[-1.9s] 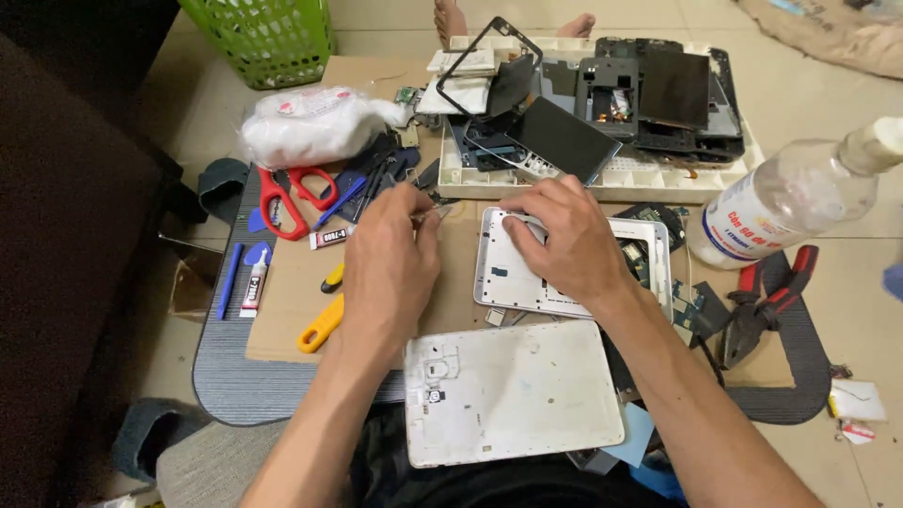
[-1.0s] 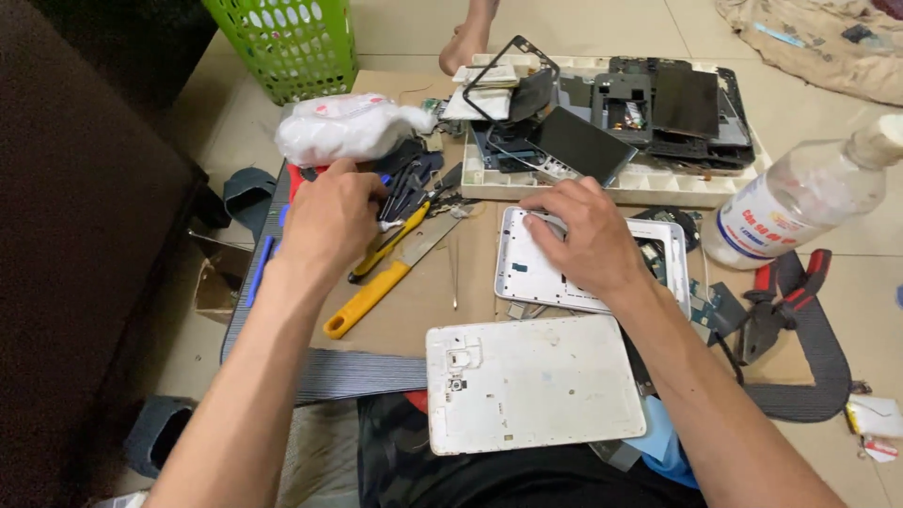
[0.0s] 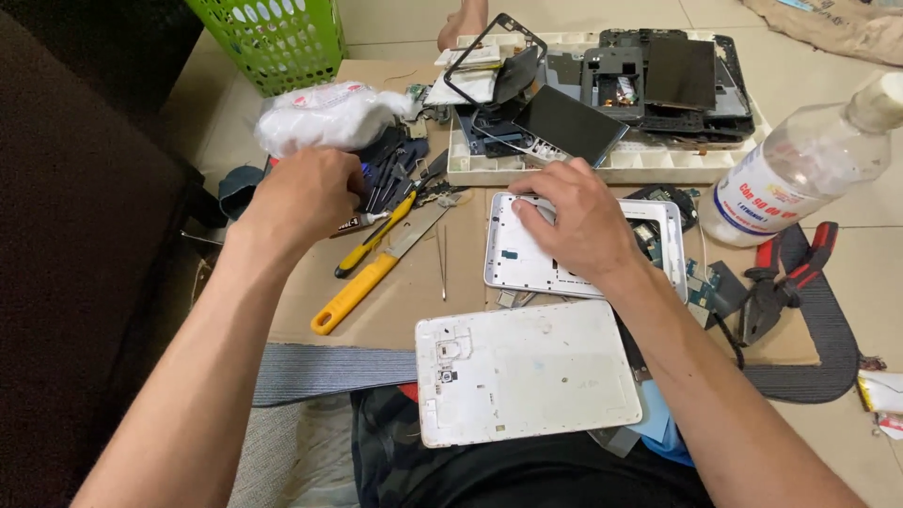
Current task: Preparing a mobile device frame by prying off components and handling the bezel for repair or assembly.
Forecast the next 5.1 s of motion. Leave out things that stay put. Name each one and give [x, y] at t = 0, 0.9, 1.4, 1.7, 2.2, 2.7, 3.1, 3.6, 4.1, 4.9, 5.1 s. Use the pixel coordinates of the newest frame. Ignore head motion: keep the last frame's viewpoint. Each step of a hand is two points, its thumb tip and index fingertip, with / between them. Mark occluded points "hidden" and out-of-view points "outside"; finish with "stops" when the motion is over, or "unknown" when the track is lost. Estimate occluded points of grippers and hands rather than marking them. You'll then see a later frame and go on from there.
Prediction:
left hand: [341, 199]/[353, 199] [396, 199]/[396, 191] [481, 240]/[483, 227] [488, 248]/[495, 240] [514, 278]/[495, 249] [527, 275]/[491, 245] [536, 291]/[497, 245] [538, 283]/[491, 242] [537, 264]/[493, 231] [532, 253]/[498, 230] [527, 245]/[493, 216]

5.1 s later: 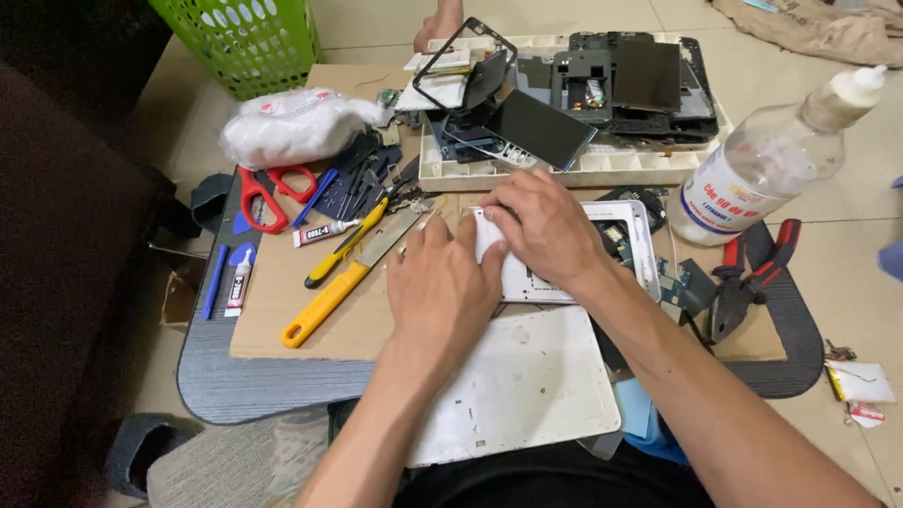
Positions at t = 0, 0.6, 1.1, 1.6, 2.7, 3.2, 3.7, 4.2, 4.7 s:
left hand: [501, 249]/[468, 221] [485, 239]/[462, 219] [484, 253]/[459, 235] [493, 241]/[462, 227] [453, 228]/[456, 227] [448, 220]/[459, 224] [453, 214]/[456, 207] [485, 234]/[470, 222] [493, 234]/[467, 217]

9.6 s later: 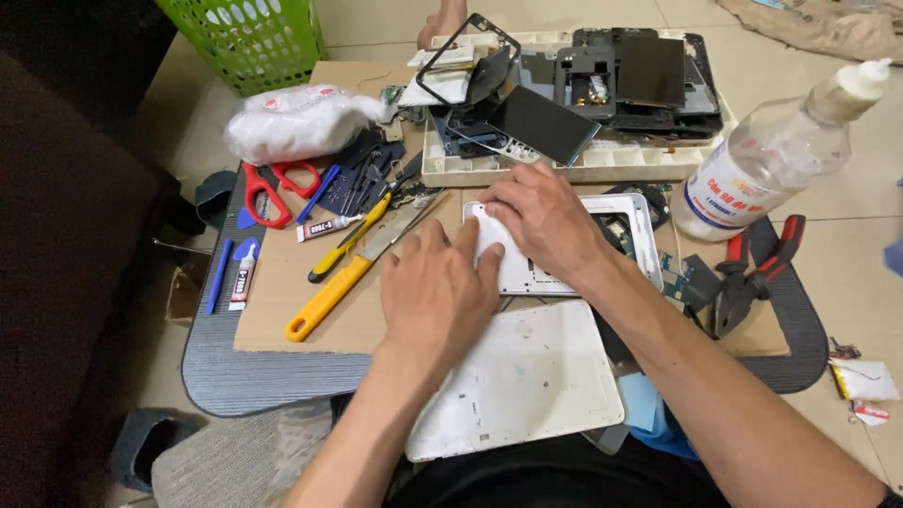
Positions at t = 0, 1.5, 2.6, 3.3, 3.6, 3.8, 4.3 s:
left hand: [497, 247]/[471, 225] [501, 244]/[466, 219] [448, 246]/[467, 222] [470, 271]/[479, 265] [506, 282]/[472, 253] [517, 300]/[468, 273] [523, 281]/[471, 248]
right hand: [486, 204]/[484, 207] [484, 207]/[483, 208] [494, 227]/[492, 206] [491, 216]/[491, 202] stops

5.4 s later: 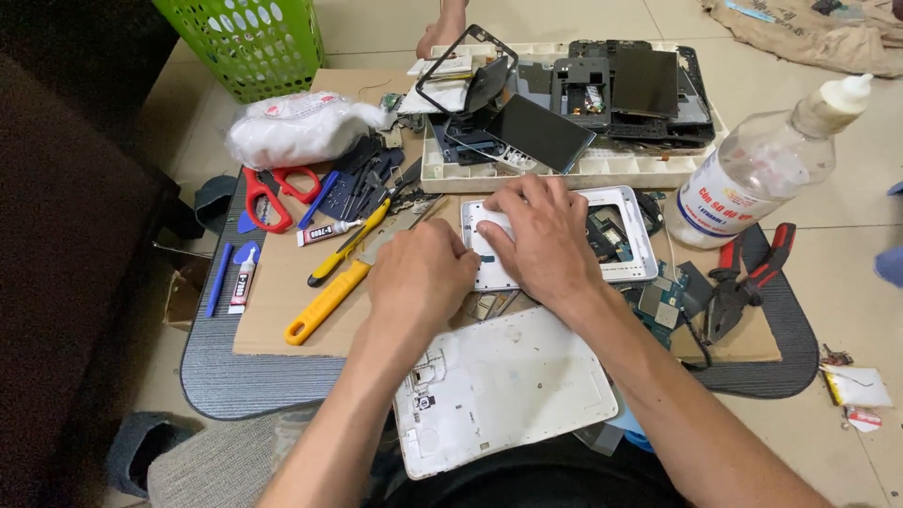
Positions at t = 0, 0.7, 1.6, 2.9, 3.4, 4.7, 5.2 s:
left hand: [470, 263]/[457, 266] [460, 260]/[455, 263] [461, 280]/[458, 283] [501, 289]/[466, 263] [509, 310]/[464, 277] [510, 317]/[467, 284] [499, 290]/[470, 263]
right hand: [486, 224]/[488, 210] [488, 226]/[488, 209] [487, 225]/[487, 209] [486, 227]/[490, 210] [486, 224]/[489, 208] [486, 227]/[489, 208] [511, 216]/[489, 210]

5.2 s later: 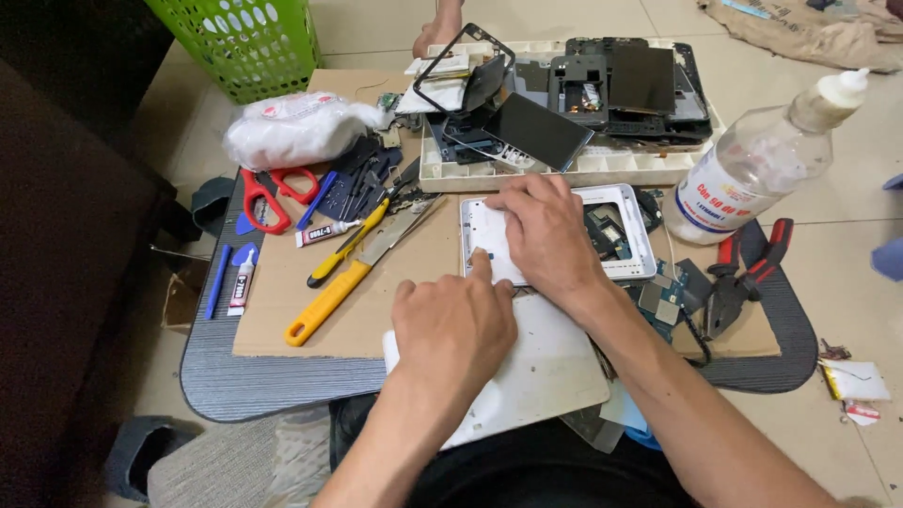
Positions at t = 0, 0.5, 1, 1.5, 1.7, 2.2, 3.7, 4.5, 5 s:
small metal pry blade: hidden hidden hidden hidden [484, 265] [473, 245] hidden hidden hidden
left hand: [498, 287]/[469, 261] [518, 294]/[498, 271] [508, 289]/[479, 272] [480, 272]/[478, 268] [476, 273]/[457, 256] [470, 255]/[457, 234] [513, 229]/[476, 214] [506, 219]/[479, 208] [508, 215]/[486, 201]
right hand: [510, 214]/[488, 209] [510, 214]/[488, 209] [507, 214]/[487, 210] [482, 236]/[485, 196] [478, 235]/[488, 195] [491, 206]/[494, 173] [523, 231]/[527, 200] [530, 226]/[531, 195] [532, 224]/[526, 197]

